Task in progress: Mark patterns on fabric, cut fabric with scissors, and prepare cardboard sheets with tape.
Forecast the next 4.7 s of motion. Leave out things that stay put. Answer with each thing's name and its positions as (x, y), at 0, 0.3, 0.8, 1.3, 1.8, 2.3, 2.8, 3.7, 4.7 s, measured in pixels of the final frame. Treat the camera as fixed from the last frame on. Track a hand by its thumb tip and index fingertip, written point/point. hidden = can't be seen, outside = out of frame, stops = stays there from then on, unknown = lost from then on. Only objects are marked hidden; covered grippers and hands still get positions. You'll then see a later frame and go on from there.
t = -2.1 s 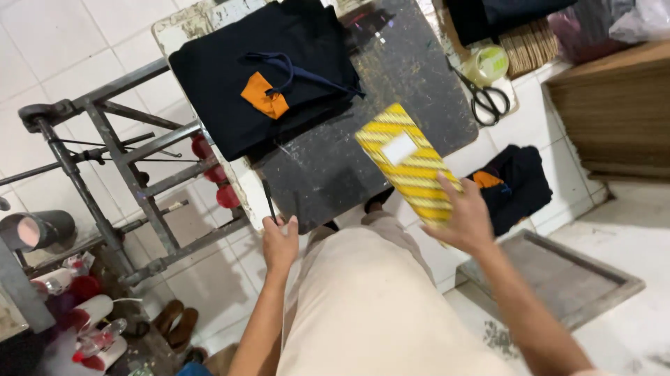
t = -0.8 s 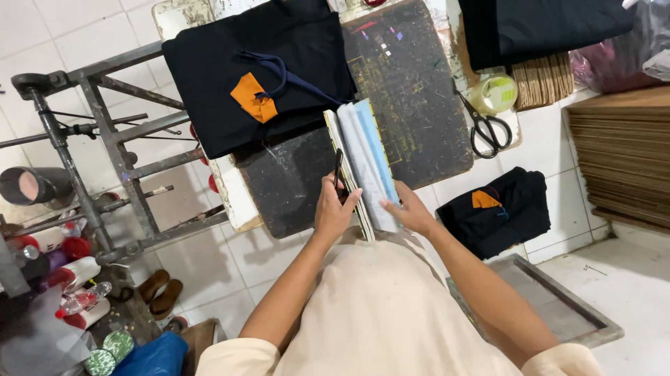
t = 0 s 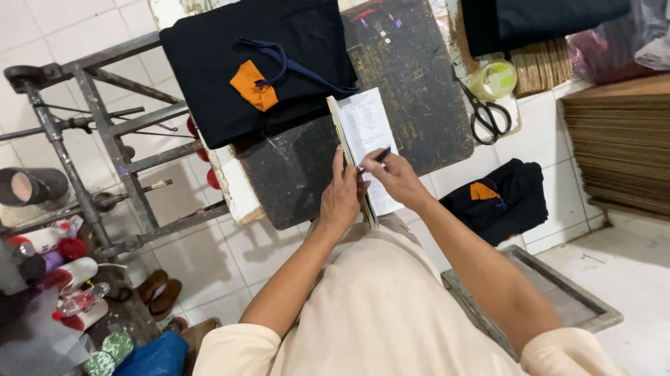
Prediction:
yellow striped notebook: (364, 141) (357, 160) (355, 159) (371, 157) (495, 206) outside hidden hidden hidden
black pen: (375, 161) (381, 159) (375, 176) hidden hidden hidden hidden hidden hidden
black-faced wooden board with yellow markings: (393, 104) (393, 104) (393, 104) (393, 104) (393, 104) (393, 104) (393, 104) (350, 128) (390, 172)
left hand: (367, 184)/(356, 177) (347, 189)/(322, 158) (344, 185)/(318, 158) (369, 195)/(368, 180) (364, 181)/(365, 174) (489, 156)/(479, 148) (423, 177)/(414, 171) (256, 209)/(257, 213) (245, 260)/(232, 248)
right hand: (367, 161)/(362, 162) (377, 147)/(375, 152) (366, 164)/(365, 153) (389, 183)/(390, 179) (501, 250)/(493, 244) outside (518, 168)/(512, 166) (497, 146)/(503, 140) (532, 164)/(526, 147)

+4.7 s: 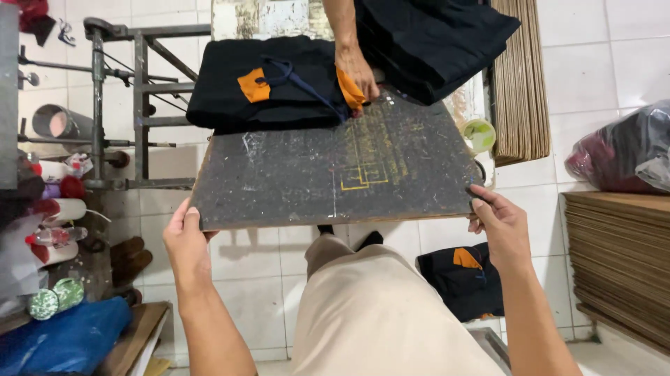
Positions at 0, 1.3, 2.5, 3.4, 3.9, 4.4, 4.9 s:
black-faced wooden board with yellow markings: (337, 162) (324, 162) (286, 232) (191, 176) (256, 100) (309, 166) (340, 203)
black-faced wooden board with pink specks: hidden hidden hidden hidden (270, 166) (288, 188) (129, 194)
black fabric piece: (272, 84) (273, 86) (281, 53) stops
navy strap with orange fabric tag: (255, 85) (254, 80) (266, 65) stops
left hand: (193, 209)/(188, 198) (262, 78)/(271, 96) (152, 269)/(117, 241) (112, 199)/(101, 175) (121, 200)/(111, 176) (132, 223)/(120, 194) (131, 249)/(124, 220)
right hand: (475, 202)/(474, 187) (368, 237)/(352, 248) (376, 277)/(352, 287) (293, 218)/(299, 198) (344, 101)/(347, 96) unknown

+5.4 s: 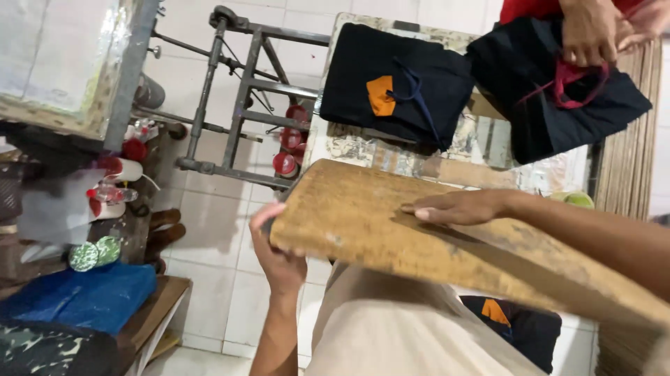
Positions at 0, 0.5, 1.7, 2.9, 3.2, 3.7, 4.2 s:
black-faced wooden board with yellow markings: (440, 235) (481, 119) hidden hidden hidden hidden hidden
black-faced wooden board with pink specks: (371, 182) (459, 154) (430, 95) (235, 107) (250, 111) (213, 110) (213, 110)
navy strap with orange fabric tag: (382, 95) (382, 95) (382, 95) (382, 95) (382, 95) (378, 99) (355, 101)
left hand: (309, 241)/(279, 207) (310, 106)/(301, 108) (246, 96)/(225, 97) (127, 93)/(131, 109) (157, 102)/(144, 101) (239, 117)/(220, 97) (344, 108)/(346, 110)
right hand: (413, 214)/(409, 210) outside (550, 166)/(553, 145) (383, 235)/(380, 233) (397, 242)/(393, 242) (419, 148)/(428, 144) (326, 127)/(330, 128)

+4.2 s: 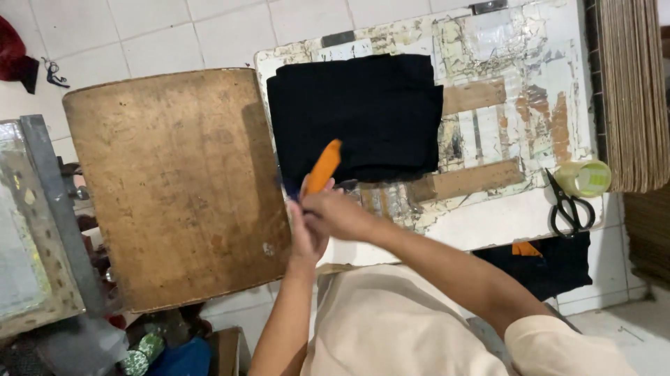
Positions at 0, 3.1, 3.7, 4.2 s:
black fabric piece: (356, 117) (203, 183) (217, 188) (207, 191)
left hand: (319, 198)/(320, 187) (233, 299)/(233, 293) (266, 287)/(277, 287) (283, 289)/(277, 287)
right hand: (307, 218)/(311, 214) (167, 91)/(186, 98) (437, 156)/(436, 151) (404, 104)/(416, 82)

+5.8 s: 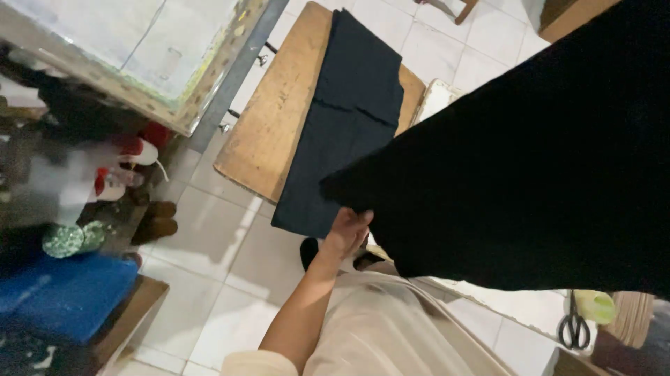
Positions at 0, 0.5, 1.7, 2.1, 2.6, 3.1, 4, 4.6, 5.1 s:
black fabric piece: (513, 178) (335, 145) (470, 156) (470, 156) (470, 156) hidden hidden hidden hidden
black scissors: (573, 324) (573, 324) (573, 324) (562, 321) (562, 340) (575, 346) outside outside outside
roll of clear tape: (595, 305) hidden (595, 296) (585, 291) (604, 292) (612, 307) outside outside outside
left hand: (379, 208)/(371, 187) (308, 236)/(306, 236) (349, 250)/(347, 252) (456, 263)/(443, 255) (488, 262)/(480, 255) (540, 252)/(533, 247) outside outside outside

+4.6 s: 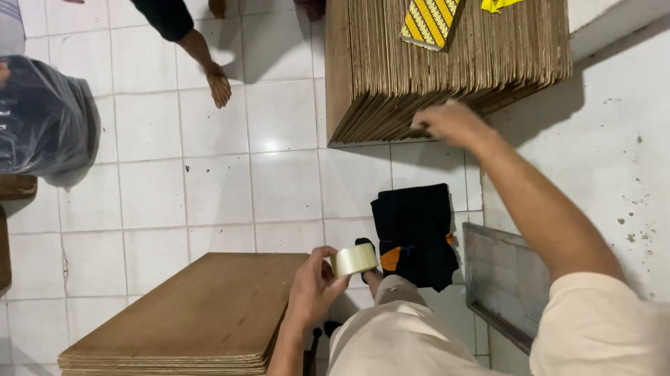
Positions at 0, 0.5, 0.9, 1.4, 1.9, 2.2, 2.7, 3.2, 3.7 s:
black scissors: (454, 103) (492, 33) (492, 33) (492, 33) (492, 33) (492, 33) hidden hidden hidden
roll of clear tape: (354, 260) (336, 267) (312, 321) outside outside outside outside outside outside
left hand: (349, 280)/(336, 255) (332, 290)/(311, 264) (307, 333)/(291, 311) outside outside outside outside outside outside
right hand: (425, 132)/(414, 130) (345, 247)/(334, 244) (318, 307)/(326, 307) (286, 365)/(295, 358) outside/(290, 374) outside/(289, 372) outside/(299, 365) outside/(304, 366) outside

